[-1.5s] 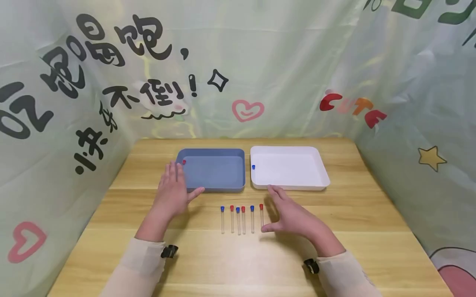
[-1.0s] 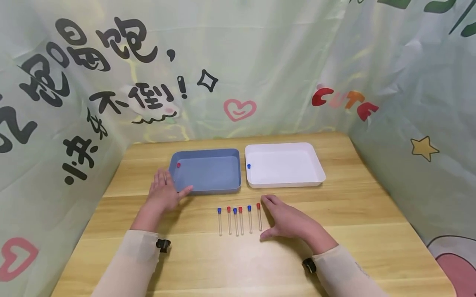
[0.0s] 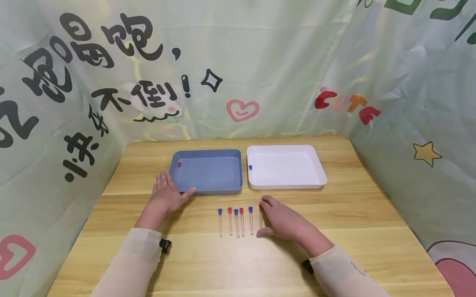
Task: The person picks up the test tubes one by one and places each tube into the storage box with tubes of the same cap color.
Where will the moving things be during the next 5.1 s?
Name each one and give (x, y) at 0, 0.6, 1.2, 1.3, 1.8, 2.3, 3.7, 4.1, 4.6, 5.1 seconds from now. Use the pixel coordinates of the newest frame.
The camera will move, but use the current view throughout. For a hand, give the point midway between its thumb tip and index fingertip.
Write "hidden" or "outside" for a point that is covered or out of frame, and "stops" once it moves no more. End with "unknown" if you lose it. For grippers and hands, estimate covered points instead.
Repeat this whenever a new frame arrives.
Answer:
red-capped test tube: (261, 217) (256, 210) (243, 201) (240, 199) (223, 191) (214, 186) (192, 170) (191, 172) (191, 175) (190, 176)
right hand: (262, 220) (256, 210) (244, 200) (240, 199) (222, 191) (214, 185) (192, 172) stops

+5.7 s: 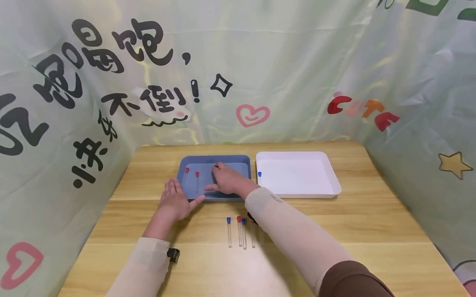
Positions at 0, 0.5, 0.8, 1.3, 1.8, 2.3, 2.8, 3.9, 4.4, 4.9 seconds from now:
red-capped test tube: (252, 233) (252, 233) (252, 233) (252, 233) (252, 233) (252, 233) (254, 231) (249, 222) (234, 208) (221, 200)
right hand: (211, 178) (220, 175) (227, 182) (248, 207) (256, 227) (255, 230) (255, 233) (250, 221) (235, 206) (222, 198)

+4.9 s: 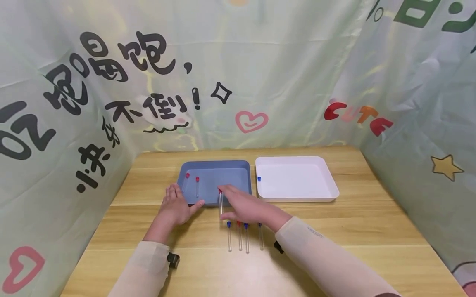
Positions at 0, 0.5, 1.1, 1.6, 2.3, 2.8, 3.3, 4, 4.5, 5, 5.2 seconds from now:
red-capped test tube: (221, 203) (214, 198) (212, 190) stops
right hand: (222, 202) (215, 197) (212, 189) (209, 187) (211, 188) (211, 189) (212, 189) (215, 187) (227, 184) (235, 186) (236, 193)

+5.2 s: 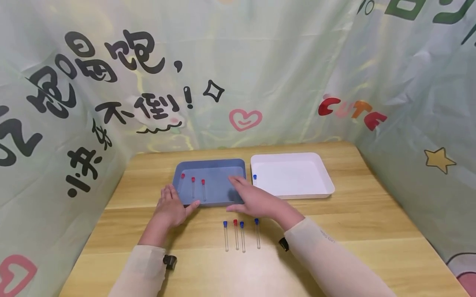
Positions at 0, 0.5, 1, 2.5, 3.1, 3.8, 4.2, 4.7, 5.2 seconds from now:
red-capped test tube: (237, 234) (237, 234) (237, 234) (237, 234) (236, 233) (236, 229) (235, 223) (233, 222) (231, 219)
right hand: (230, 192) (235, 217) (236, 227) (238, 236) (237, 234) (237, 229) (237, 224) (235, 222) (232, 219)

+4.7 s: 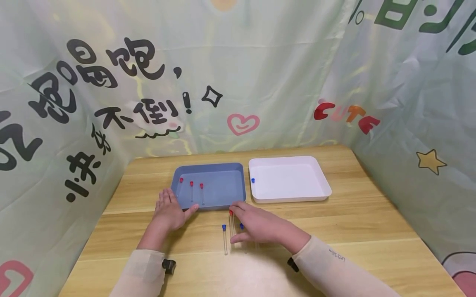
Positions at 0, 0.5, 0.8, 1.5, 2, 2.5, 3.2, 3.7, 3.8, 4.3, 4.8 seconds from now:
red-capped test tube: (231, 225) (230, 222) (228, 215) (223, 200) (220, 190) (217, 188) (216, 191) stops
right hand: (234, 224) (231, 222) (229, 215) (223, 199) (220, 190) (218, 189) (217, 191) stops

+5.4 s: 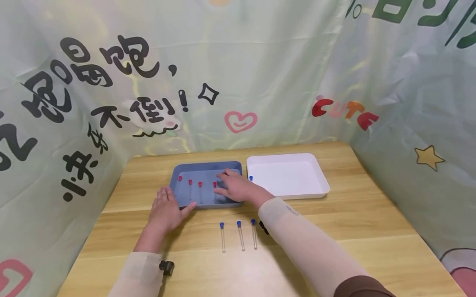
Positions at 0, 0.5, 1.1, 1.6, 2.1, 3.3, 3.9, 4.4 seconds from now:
left hand: (184, 196) (190, 193) (217, 206) (227, 228) (228, 239) (228, 241) (229, 242) (236, 239)
right hand: (219, 183) (234, 180) (267, 178) (301, 171) (316, 177) unknown

